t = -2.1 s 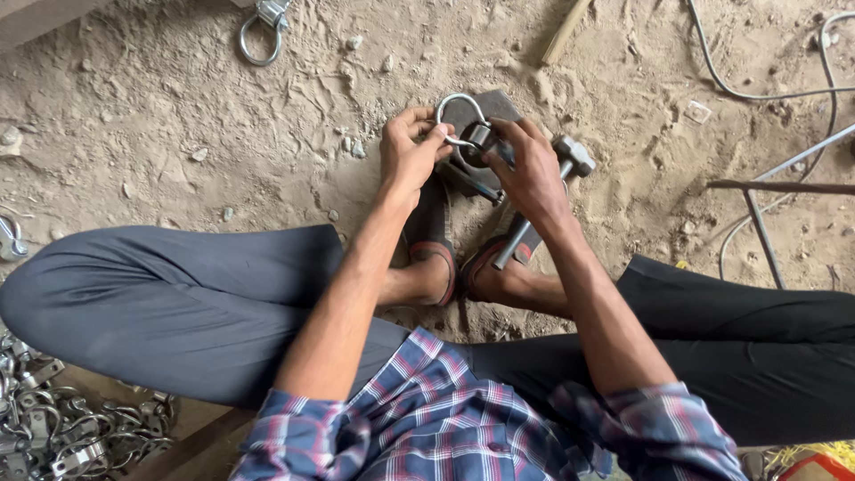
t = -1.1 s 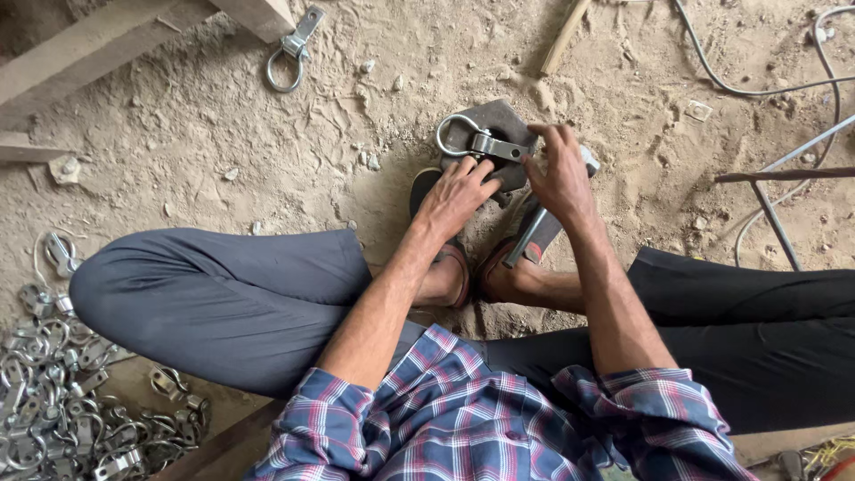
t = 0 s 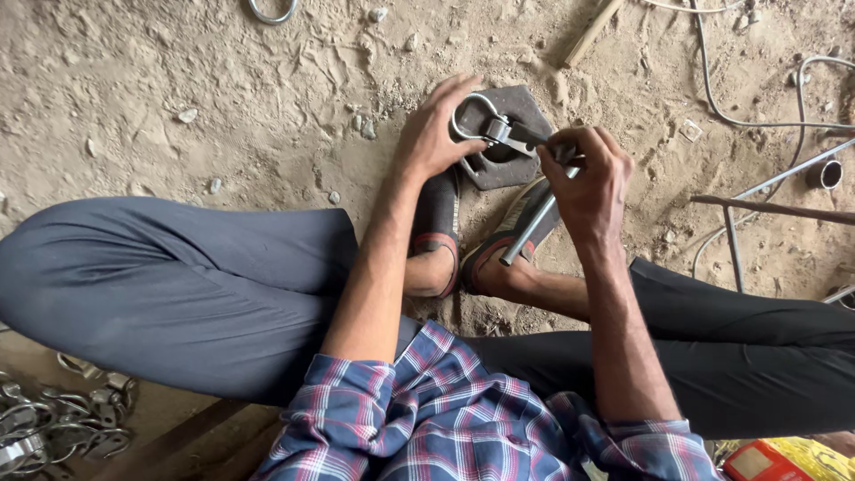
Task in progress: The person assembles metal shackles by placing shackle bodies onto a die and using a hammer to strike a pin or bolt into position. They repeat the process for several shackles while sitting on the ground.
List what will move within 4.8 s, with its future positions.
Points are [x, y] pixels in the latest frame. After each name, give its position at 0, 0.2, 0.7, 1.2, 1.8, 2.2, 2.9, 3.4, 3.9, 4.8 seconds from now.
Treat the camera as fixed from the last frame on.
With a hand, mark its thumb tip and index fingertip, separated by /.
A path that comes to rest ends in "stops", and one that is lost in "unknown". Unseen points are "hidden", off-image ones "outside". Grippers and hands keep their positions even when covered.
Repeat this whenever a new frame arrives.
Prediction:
steel ring shackle with flat strap: [494, 130] [497, 132] [501, 135] [505, 135] [506, 139] [511, 143] [505, 137] [501, 133] [494, 136] [490, 137]
short steel chisel punch: [541, 143] [521, 124] [508, 117] [512, 116] [517, 114] [526, 124] [520, 113] [512, 106] [494, 104] [501, 92]
small sledgehammer with metal handle: [545, 207] [545, 207] [545, 207] [545, 207] [545, 207] [545, 207] [582, 193] [632, 176] [612, 189] [633, 192]
left hand: [484, 147]/[473, 77] [479, 135]/[483, 85] [478, 138]/[483, 92] [492, 133]/[487, 84] [516, 124]/[522, 102] [520, 120]/[525, 115] [515, 120]/[521, 102] [511, 118]/[514, 98] [496, 111]/[497, 96] [485, 113]/[485, 98]
right hand: [541, 148]/[553, 143] [526, 135]/[538, 126] [518, 123]/[526, 114] [522, 120]/[529, 112] [519, 124]/[532, 112] [572, 135]/[612, 103] [580, 195]/[576, 201] [597, 220]/[602, 197] [601, 224]/[574, 226] [619, 222]/[584, 224]

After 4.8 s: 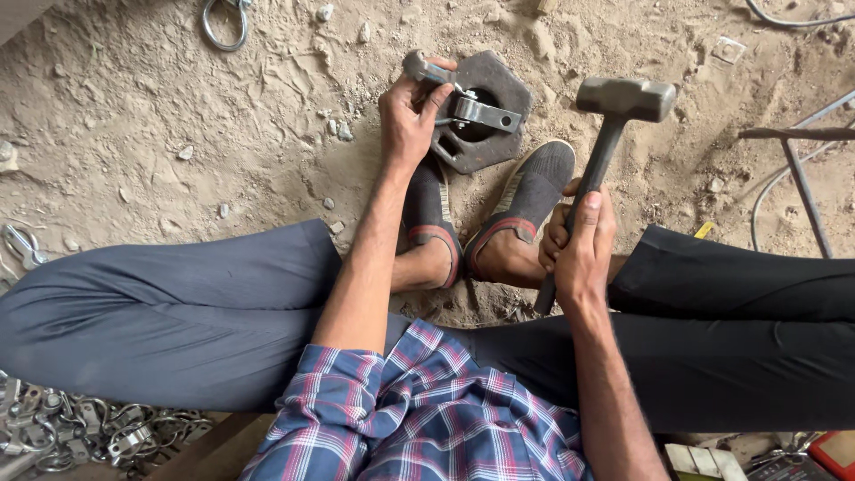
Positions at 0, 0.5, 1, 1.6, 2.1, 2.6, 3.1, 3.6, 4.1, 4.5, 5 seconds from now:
short steel chisel punch: [432, 72] [430, 75] [443, 86] [440, 80] [422, 74] [424, 81] [431, 85] [427, 81] [420, 81] stops
small sledgehammer with metal handle: [601, 158] [593, 158] [549, 161] [530, 145] [588, 168] [573, 167] [566, 168] stops
right hand: [597, 192]/[565, 196] [591, 193]/[560, 199] [545, 201]/[536, 196] [529, 186]/[516, 199] [586, 201]/[563, 213] [572, 199]/[551, 211] stops

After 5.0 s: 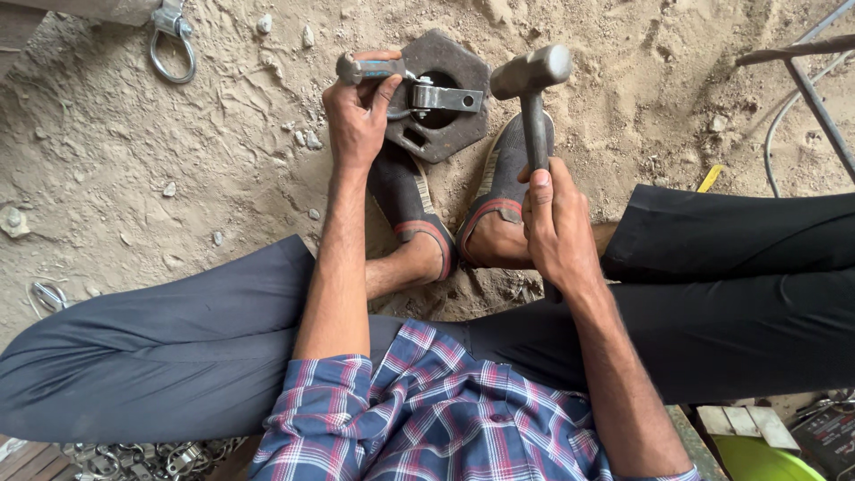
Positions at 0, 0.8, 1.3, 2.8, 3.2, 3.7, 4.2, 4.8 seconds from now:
small sledgehammer with metal handle: [536, 135] [494, 138] [429, 125] [566, 143] stops
left hand: [397, 79]/[389, 59] [410, 75]/[402, 55] [413, 89]/[401, 59] [394, 81]/[385, 63] stops
right hand: [540, 168]/[524, 179] [499, 176]/[504, 177] [441, 169]/[455, 173] [572, 177]/[546, 197] stops

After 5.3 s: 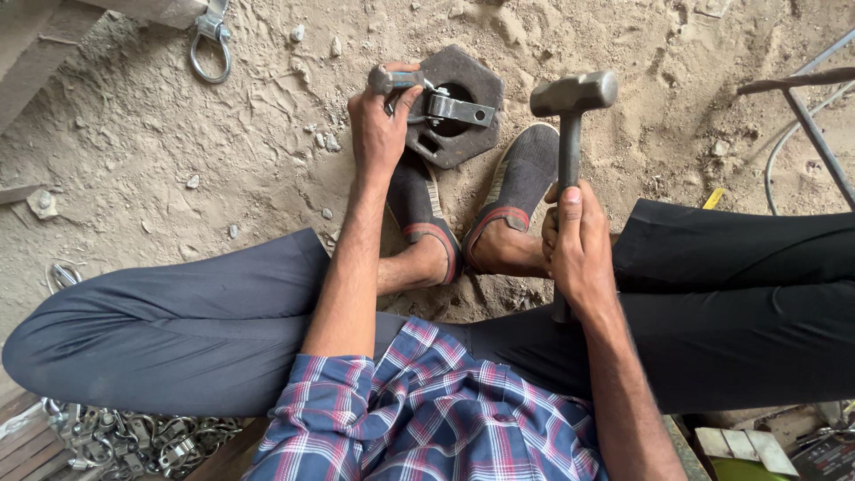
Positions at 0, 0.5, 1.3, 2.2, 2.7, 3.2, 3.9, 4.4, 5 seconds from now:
short steel chisel punch: [397, 80] [410, 81] [418, 73] [409, 82] [395, 77] [397, 77] [432, 70] [432, 72] [398, 67]
small sledgehammer with metal handle: [569, 155] [502, 155] [481, 167] [538, 169] [540, 166] [535, 168] [539, 161] [515, 159] [536, 149]
right hand: [571, 187]/[549, 205] [505, 189]/[507, 198] [490, 209]/[489, 218] [536, 202]/[523, 219] [539, 199]/[525, 219] [536, 201]/[524, 221] [508, 221]/[517, 193] [514, 201]/[509, 200] [537, 183]/[526, 192]

